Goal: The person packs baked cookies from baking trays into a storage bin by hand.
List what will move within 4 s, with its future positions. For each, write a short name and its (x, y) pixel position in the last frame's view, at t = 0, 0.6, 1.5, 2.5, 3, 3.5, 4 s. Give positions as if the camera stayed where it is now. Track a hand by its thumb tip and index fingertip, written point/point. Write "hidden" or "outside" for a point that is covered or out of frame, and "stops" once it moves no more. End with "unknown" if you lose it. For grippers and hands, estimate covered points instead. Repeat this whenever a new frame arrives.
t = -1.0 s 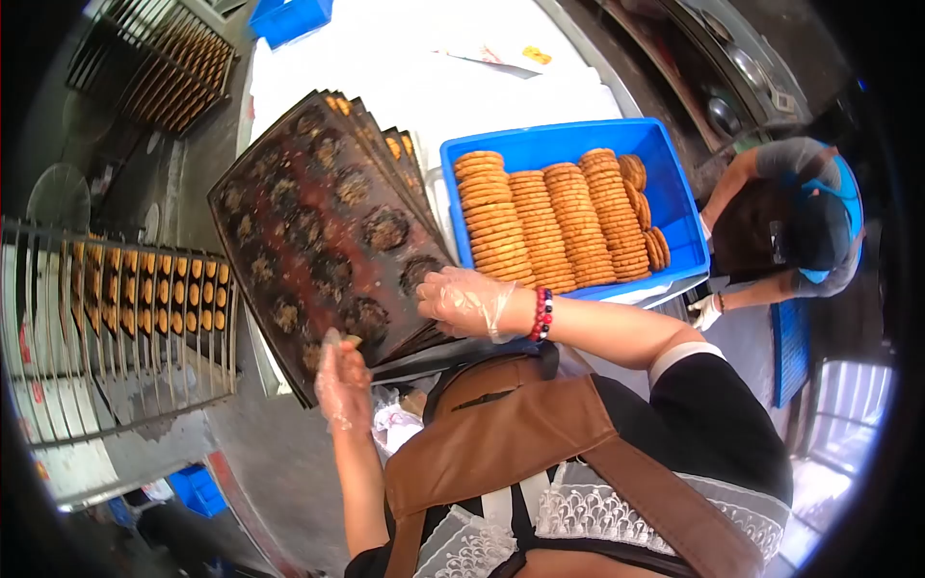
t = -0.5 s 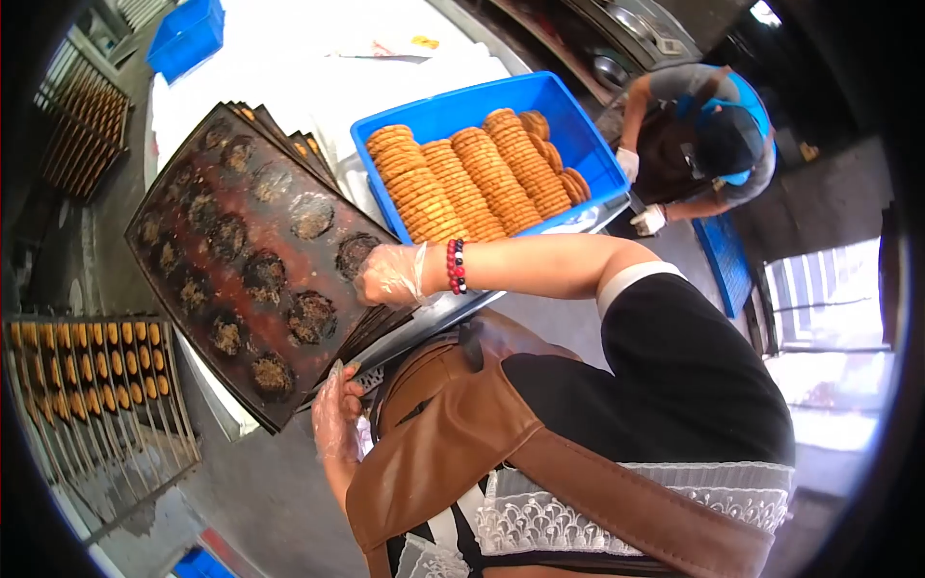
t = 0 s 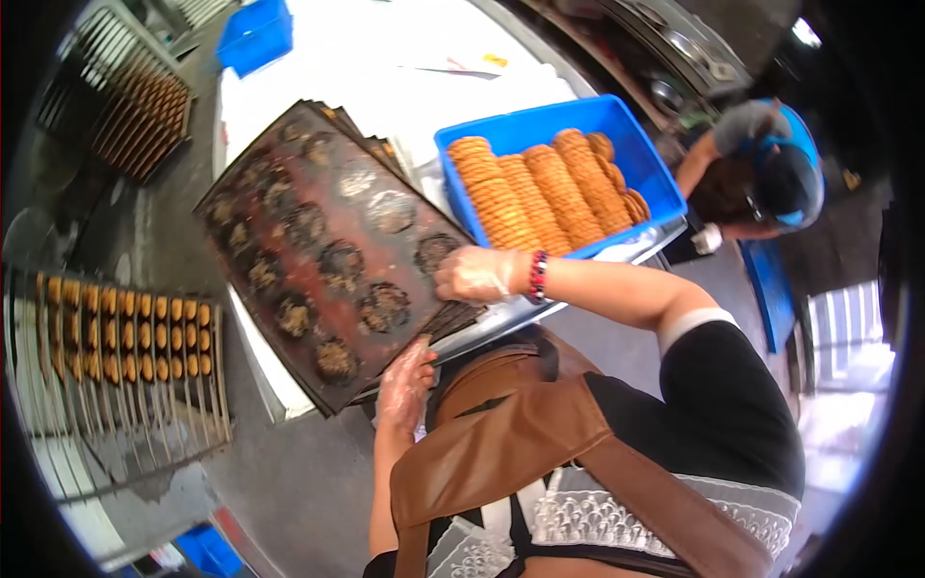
empty dark baking tray: (327, 249) (324, 254) (493, 189) (804, 325) (714, 410) (654, 459) (713, 336)
left hand: (417, 350)/(424, 342) (383, 358)/(397, 340) (371, 398)/(367, 378) (783, 344)/(782, 319) (718, 288)/(714, 280) (641, 238)/(627, 241) (628, 211)/(618, 208)
right hand: (459, 299)/(454, 292) (438, 322)/(435, 313) (566, 396)/(577, 377) (773, 415)/(783, 410) (700, 453)/(702, 448) (653, 484)/(658, 481) (720, 377)/(718, 371)

